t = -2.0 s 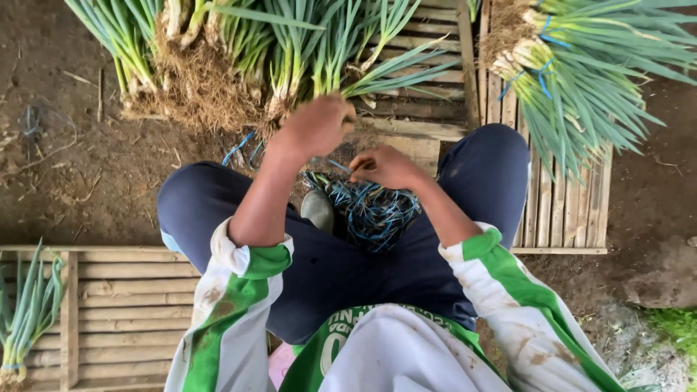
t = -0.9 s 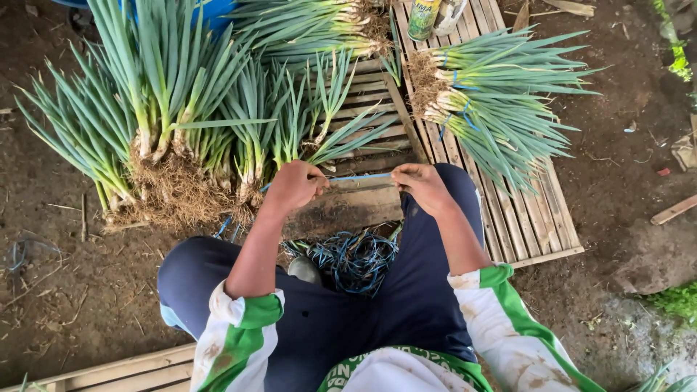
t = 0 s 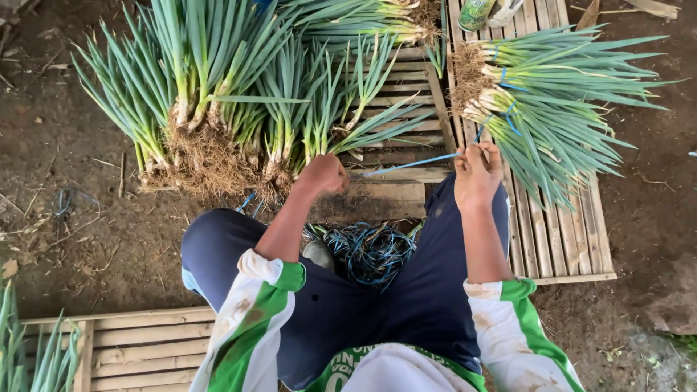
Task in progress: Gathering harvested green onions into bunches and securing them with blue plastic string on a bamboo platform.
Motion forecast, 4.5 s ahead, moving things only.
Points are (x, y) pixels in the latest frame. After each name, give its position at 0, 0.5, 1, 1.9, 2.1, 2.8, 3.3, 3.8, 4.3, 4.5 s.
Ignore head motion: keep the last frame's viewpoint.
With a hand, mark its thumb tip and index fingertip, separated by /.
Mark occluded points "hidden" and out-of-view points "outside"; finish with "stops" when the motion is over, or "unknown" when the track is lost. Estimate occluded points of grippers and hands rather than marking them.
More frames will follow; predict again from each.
blue plastic string: (412, 164) (436, 189) (433, 185) (420, 198) (413, 220) (425, 223) (421, 226) (424, 223) hidden hidden
small green onion clump: (367, 85) (367, 85) (370, 87) (384, 64) (366, 87) (325, 88) (428, 129) (442, 134) (432, 129) (420, 129)
left hand: (339, 183)/(343, 184) (356, 144)/(354, 140) (355, 133)/(347, 122) (389, 105)/(353, 95) (378, 152)/(361, 140) (358, 161)/(333, 139) (401, 211)/(394, 188) (332, 163)/(303, 151) (324, 161)/(298, 147) (326, 140)/(299, 134)
right hand: (467, 147)/(476, 146) (444, 161)/(456, 157) (430, 165)/(440, 162) (413, 170)/(414, 166) (390, 183)/(389, 171) (414, 166)/(415, 156) (393, 179)/(398, 170) (406, 172)/(410, 168) (399, 169)/(402, 166) (394, 172)/(396, 168)

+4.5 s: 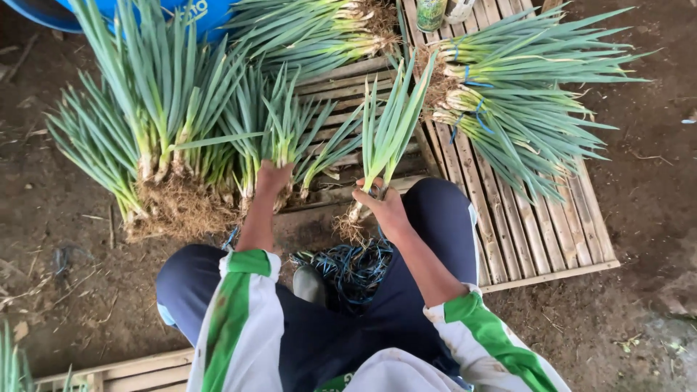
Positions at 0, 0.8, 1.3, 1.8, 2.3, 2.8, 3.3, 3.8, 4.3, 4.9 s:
blue plastic string: hidden hidden hidden (374, 200) (359, 203) (343, 206) (327, 210) (384, 236) hidden hidden
small green onion clump: (382, 142) (393, 142) (405, 144) (379, 124) (371, 117) stops
thick green onion bunch: (283, 126) (293, 103) (352, 117) (287, 73) (182, 97) (206, 103) (202, 84) (245, 70) (294, 95) (307, 111)
left hand: (294, 165)/(268, 162) (297, 187)/(276, 162) (342, 170)/(326, 151) (282, 134)/(265, 110) (195, 136)/(145, 115) (196, 124)/(165, 125) (187, 154)/(177, 124) (240, 169)/(228, 135) (302, 192)/(277, 153) (328, 202)/(290, 153)
right hand: (351, 194)/(356, 188) (360, 194)/(361, 185) (369, 189)/(370, 183) (348, 149)/(367, 156) (296, 185)/(313, 179) (296, 182)/(310, 184) (296, 184)/(307, 174) (325, 181)/(327, 144) (305, 199)/(308, 165) (312, 210)/(310, 188)

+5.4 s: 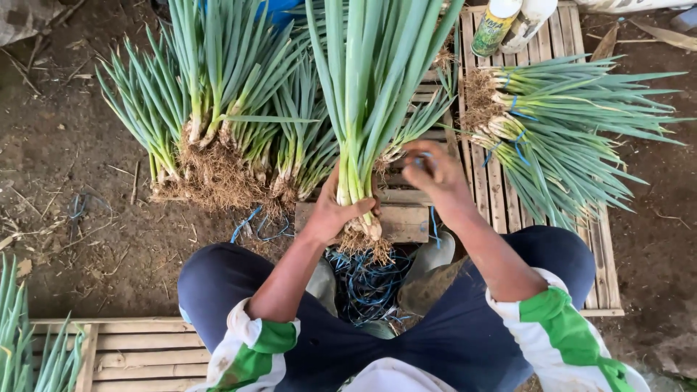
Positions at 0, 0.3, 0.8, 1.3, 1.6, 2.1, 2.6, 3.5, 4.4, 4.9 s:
blue plastic string: (435, 223) (407, 227) hidden hidden hidden hidden hidden (415, 229) (382, 201) (364, 186)
thick green onion bunch: (365, 120) (425, 137) (432, 141) (411, 141) (401, 136) (419, 138) (393, 136) (346, 137) (407, 142) (406, 149)
left hand: (369, 206)/(362, 158) (400, 231)/(402, 196) (407, 220)/(401, 187) (407, 230)/(396, 199) (403, 231)/(403, 225) (412, 230)/(386, 199) (402, 224)/(393, 202) (380, 202)/(377, 194) (391, 229)/(370, 182) (399, 232)/(378, 169)
right hand: (404, 172)/(403, 149) (372, 195)/(381, 157) (371, 174)/(406, 149) (365, 196)/(399, 157) (376, 189)/(374, 165) (388, 173)/(421, 178) (366, 177)/(375, 179) (394, 175)/(393, 162) (387, 179)/(379, 177) (384, 181)/(380, 176)

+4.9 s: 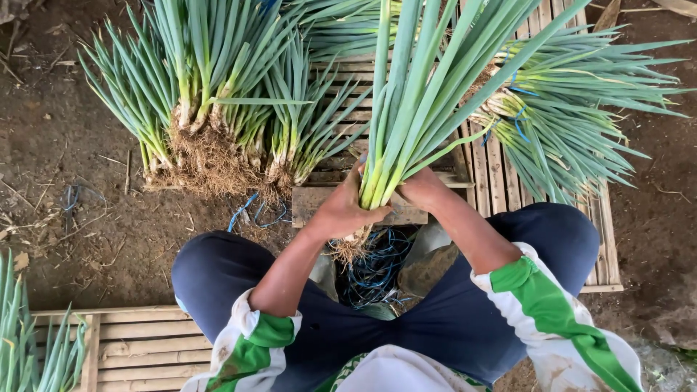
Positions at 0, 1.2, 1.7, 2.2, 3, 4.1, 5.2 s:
blue plastic string: (360, 167) (350, 155) (347, 176) (347, 189) (337, 172) (348, 165) (349, 178)
thick green onion bunch: (403, 125) (404, 126) (405, 126) (393, 126) (386, 125) (369, 119) (367, 139)
left hand: (398, 211)/(374, 148) (394, 214)/(367, 140) (404, 219)/(375, 145) (397, 212)/(370, 147) (392, 210)/(384, 172) (359, 192)/(349, 173) (377, 199)/(370, 201)
right hand: (381, 160)/(377, 155) (372, 161)/(372, 147) (381, 167)/(381, 147) (374, 168)/(376, 144) (373, 176)/(374, 145) (389, 198)/(387, 193) (365, 196)/(368, 189)

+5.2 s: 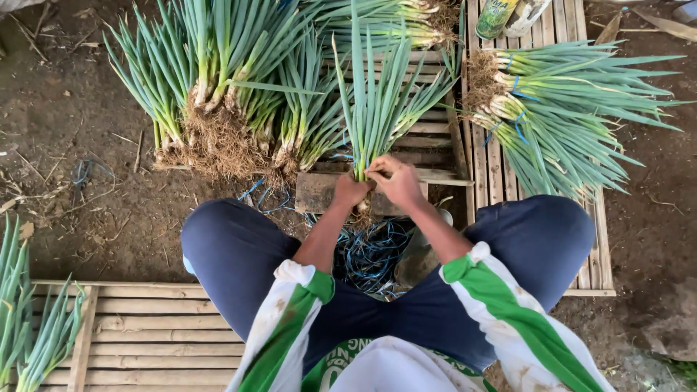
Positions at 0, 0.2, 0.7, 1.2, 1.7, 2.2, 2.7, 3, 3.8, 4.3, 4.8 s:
blue plastic string: (351, 160) (353, 196) (353, 201) (352, 194) (356, 198) (359, 200) (354, 199) (356, 200) hidden hidden hidden
thick green onion bunch: (370, 125) (370, 135) (372, 142) stops
left hand: (376, 184)/(369, 186) (369, 197)/(364, 197) (372, 205)/(360, 204) (364, 202)/(363, 204) (354, 198)/(357, 193) (356, 202)/(357, 192) (359, 200)/(359, 192) (357, 198)/(356, 190) (357, 195)/(360, 188) (357, 199)/(364, 185) (354, 200)/(360, 188)
right hand: (365, 176)/(368, 169) (365, 184)/(366, 181) (365, 193)/(360, 190) (368, 193)/(365, 193) (369, 192)/(366, 193) (368, 194)/(365, 192) (366, 195)/(362, 192) (364, 194)/(362, 193) (363, 195)/(359, 191) (364, 195)/(361, 187) (368, 192)/(363, 187)

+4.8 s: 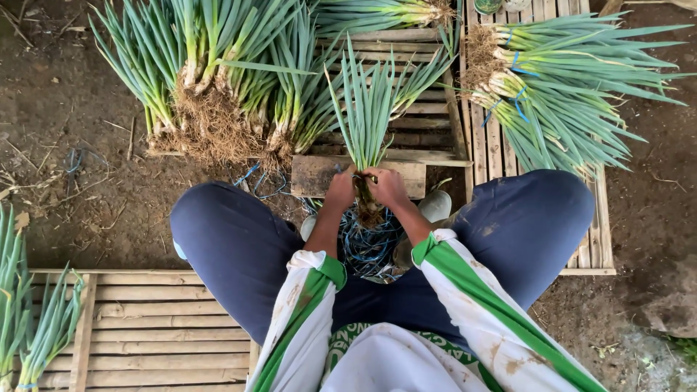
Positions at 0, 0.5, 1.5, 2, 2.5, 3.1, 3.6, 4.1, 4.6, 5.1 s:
left hand: (352, 186)/(358, 173) (354, 188)/(359, 172) (354, 187)/(358, 174) (355, 185)/(361, 176) (355, 182)/(359, 179) (354, 185)/(355, 180) (353, 185)/(354, 181) (349, 183)/(353, 187) (349, 184)/(350, 185) (347, 177)/(349, 175)
right hand: (366, 177)/(362, 172) (368, 176)/(364, 172) (363, 183)/(366, 178) (368, 187)/(369, 180) (369, 183)/(371, 180) (371, 178)/(372, 180) (379, 179)/(375, 180) (379, 177)/(379, 175) (373, 173)/(370, 176) (370, 174)/(371, 176)

